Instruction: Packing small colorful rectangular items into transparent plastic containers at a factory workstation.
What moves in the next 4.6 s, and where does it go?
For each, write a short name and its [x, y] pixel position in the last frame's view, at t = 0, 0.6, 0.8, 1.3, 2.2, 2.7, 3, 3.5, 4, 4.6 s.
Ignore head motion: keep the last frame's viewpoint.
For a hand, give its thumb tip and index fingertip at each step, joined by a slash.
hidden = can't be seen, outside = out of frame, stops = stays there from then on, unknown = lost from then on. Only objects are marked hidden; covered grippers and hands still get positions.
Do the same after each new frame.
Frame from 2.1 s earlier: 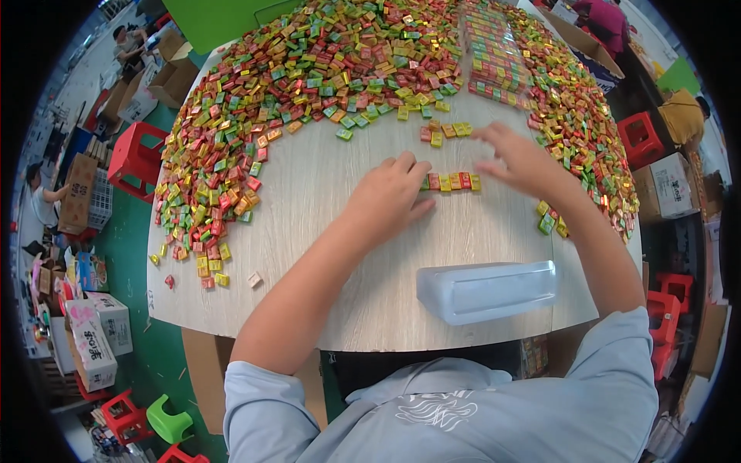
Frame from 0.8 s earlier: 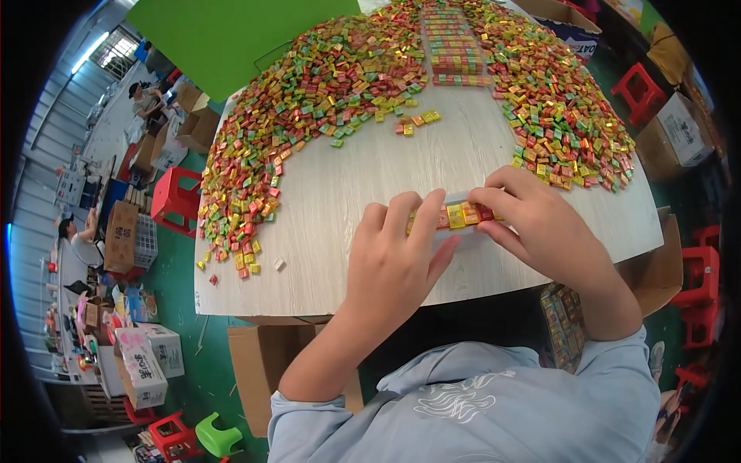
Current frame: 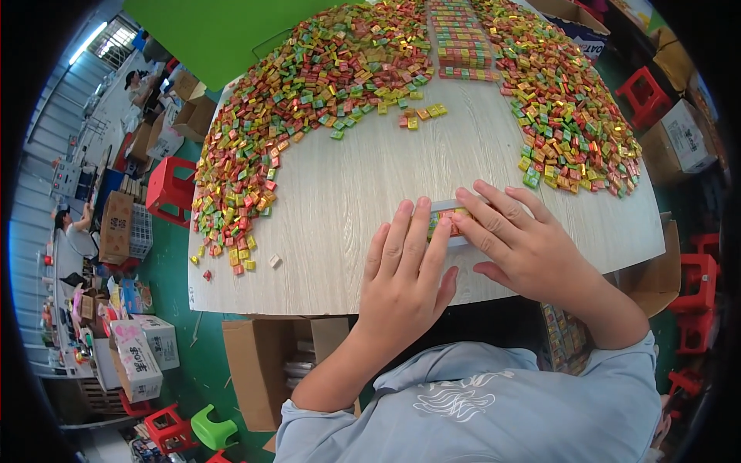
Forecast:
row of mostly yellow wrapped blocks: [423, 116] [424, 115] [424, 115] [426, 116] [432, 115] [415, 122] [418, 119] [413, 125] [436, 155] [441, 165]
left hand: [446, 267]/[440, 216] [420, 150]/[418, 125] [424, 152]/[416, 126] [404, 151]/[392, 135] [428, 151]/[419, 116] [381, 129]/[372, 105] [392, 139]/[386, 114] [402, 136]/[399, 122] [423, 166]/[424, 153] [402, 168]/[396, 144]
right hand: [482, 269]/[457, 218] [445, 121]/[431, 104] [446, 115]/[429, 101] [423, 103]/[412, 99] [421, 106]/[422, 102] [421, 125]/[421, 119] [440, 121]/[436, 105] [424, 136]/[416, 118] [448, 161]/[444, 148] [475, 162]/[474, 142]

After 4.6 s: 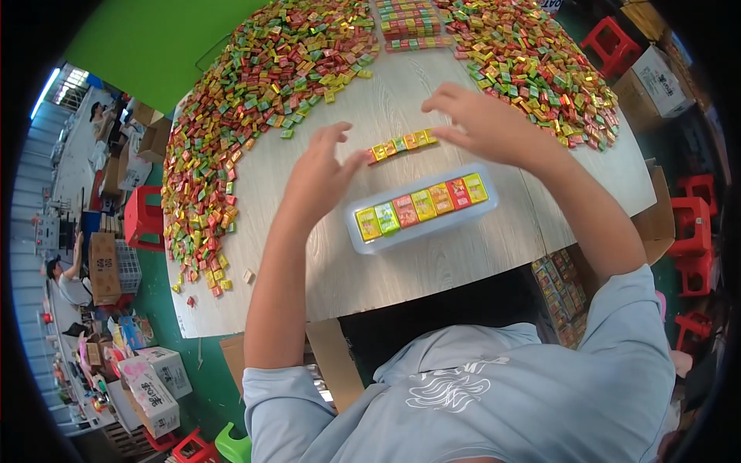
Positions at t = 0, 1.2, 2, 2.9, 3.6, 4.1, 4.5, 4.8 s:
row of colorful wrapped blocks: [421, 206] [415, 203] [424, 188] [432, 50] [417, 44] [413, 43] stops
clear plastic tray: [421, 208] [416, 205] [428, 189] [433, 51] [418, 45] [413, 45] stops
left hand: [359, 155]/[349, 131] [392, 223]/[369, 178] [320, 162]/[297, 129] [348, 157]/[317, 118] [359, 249]/[333, 193] [349, 234]/[324, 176] [295, 140]/[282, 120] [286, 187]/[278, 170]
right hand: [437, 135]/[432, 114] [454, 208]/[442, 190] [480, 186]/[470, 175] [462, 52]/[464, 48] [444, 43]/[433, 36] [393, 59]/[377, 51] [328, 122]/[313, 118] [365, 153]/[353, 152]

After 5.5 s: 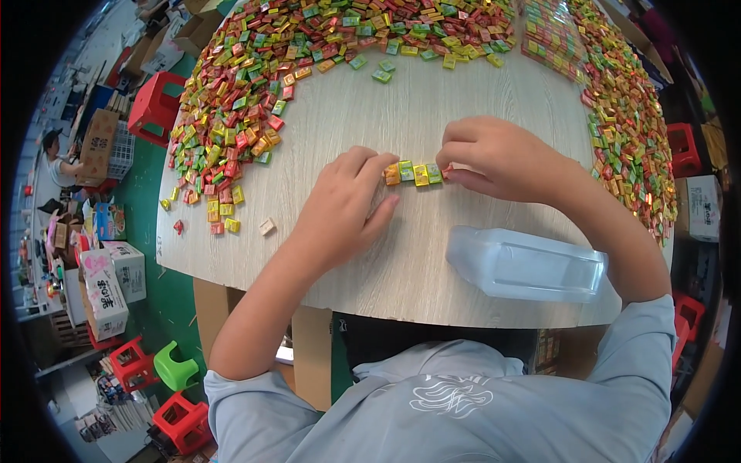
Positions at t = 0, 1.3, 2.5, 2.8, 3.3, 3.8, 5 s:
row of colorful wrapped blocks with red end: [417, 174] [410, 159] stops
left hand: [393, 199]/[392, 159] [397, 178]/[391, 143] [396, 176]/[390, 148] [398, 178]/[392, 148] stops
right hand: [457, 177]/[445, 163] [450, 43]/[444, 29] [451, 55]/[440, 46] [448, 63]/[432, 52] [464, 46]/[445, 37] [450, 58]/[426, 55] [433, 57]/[440, 47]

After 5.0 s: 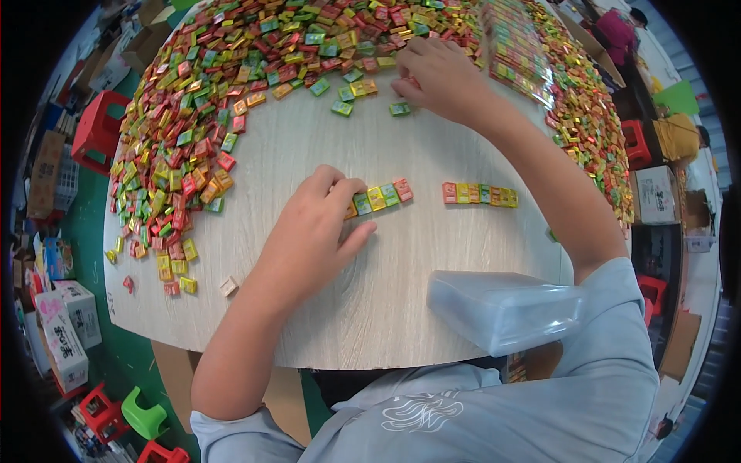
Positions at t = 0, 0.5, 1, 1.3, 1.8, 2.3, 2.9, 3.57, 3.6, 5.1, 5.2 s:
row of colorful wrapped blocks with red end: [377, 198] [378, 198] [379, 197] [381, 197] [375, 195] [329, 179] [349, 169] [340, 190] [341, 189] [384, 192] [383, 192]
left hand: [366, 227]/[358, 192] [367, 227]/[358, 193] [367, 223]/[361, 189] [368, 223]/[363, 189] [362, 224]/[358, 187] [301, 200]/[319, 172] [350, 200]/[341, 162] [311, 215]/[325, 180] [313, 216]/[327, 180] [360, 217]/[359, 188] [358, 215]/[358, 189]
right hand: [400, 80]/[408, 69] [418, 102]/[404, 98] [422, 114]/[408, 108] [432, 119]/[415, 111] [434, 125]/[425, 116] [372, 109]/[365, 101] [372, 120]/[364, 108] [411, 135]/[407, 124] [411, 135]/[406, 123] [418, 195]/[410, 173] [415, 198]/[406, 174]

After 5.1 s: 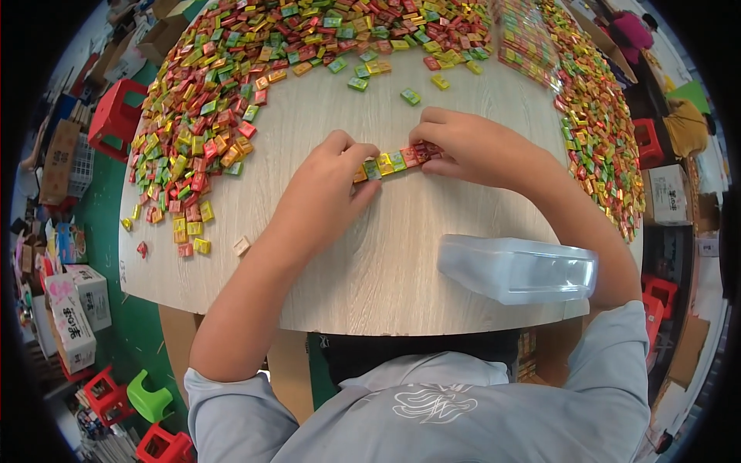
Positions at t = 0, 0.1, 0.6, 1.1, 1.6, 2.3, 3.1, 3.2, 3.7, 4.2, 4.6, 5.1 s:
row of colorful wrapped blocks with red end: [396, 162] [394, 162] [392, 158] [495, 145] [558, 266] [535, 266] [546, 271] [547, 273] [550, 271] [590, 243] [534, 68] [519, 63]
clear plastic tray: [544, 273] [544, 273] [544, 273] [544, 273] [544, 273] [544, 273] [544, 273] [544, 273] [538, 266] [579, 237] [532, 68] [518, 64]
left hand: [373, 185]/[372, 157] [371, 183]/[371, 158] [379, 176]/[376, 152] [456, 162]/[466, 124] [493, 270]/[529, 228] [475, 278]/[506, 246] [474, 278]/[505, 258] [474, 277]/[497, 251] [480, 272]/[490, 205] [484, 287]/[491, 198] [444, 144]/[436, 117] [455, 188]/[462, 151]
right hand: [429, 167]/[421, 146] [426, 169]/[418, 146] [412, 166]/[410, 146] [514, 160]/[519, 136] [556, 273]/[574, 241] [531, 290]/[559, 251] [533, 297]/[561, 259] [542, 293]/[563, 259] [555, 277]/[564, 265] [604, 244]/[612, 237] [556, 80]/[558, 77] [533, 78]/[534, 65]

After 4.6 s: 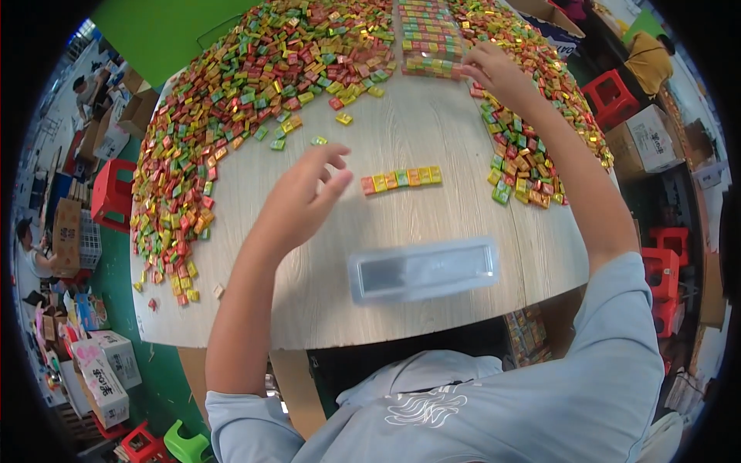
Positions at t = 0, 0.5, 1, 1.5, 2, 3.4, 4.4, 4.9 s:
row of mostly yellow wrapped blocks: [402, 179] [402, 178] [405, 179] [408, 177] [386, 160] [419, 245] [410, 264] [404, 267]
clear plastic tray: [424, 271] [424, 271] [424, 271] [424, 271] [424, 271] [424, 271] [409, 279] [405, 273]
left hand: [345, 175]/[340, 153] [378, 208]/[375, 173] [380, 207]/[378, 176] [390, 197]/[388, 175] [377, 176]/[375, 155] [410, 277]/[394, 252] [393, 280]/[364, 236] [379, 275]/[348, 231]
right hand: [464, 69]/[468, 65] [451, 75]/[448, 62] [450, 74]/[452, 62] [429, 191]/[422, 161] [404, 173]/[397, 149] [462, 280]/[460, 238] [443, 279]/[450, 249] [429, 274]/[435, 248]

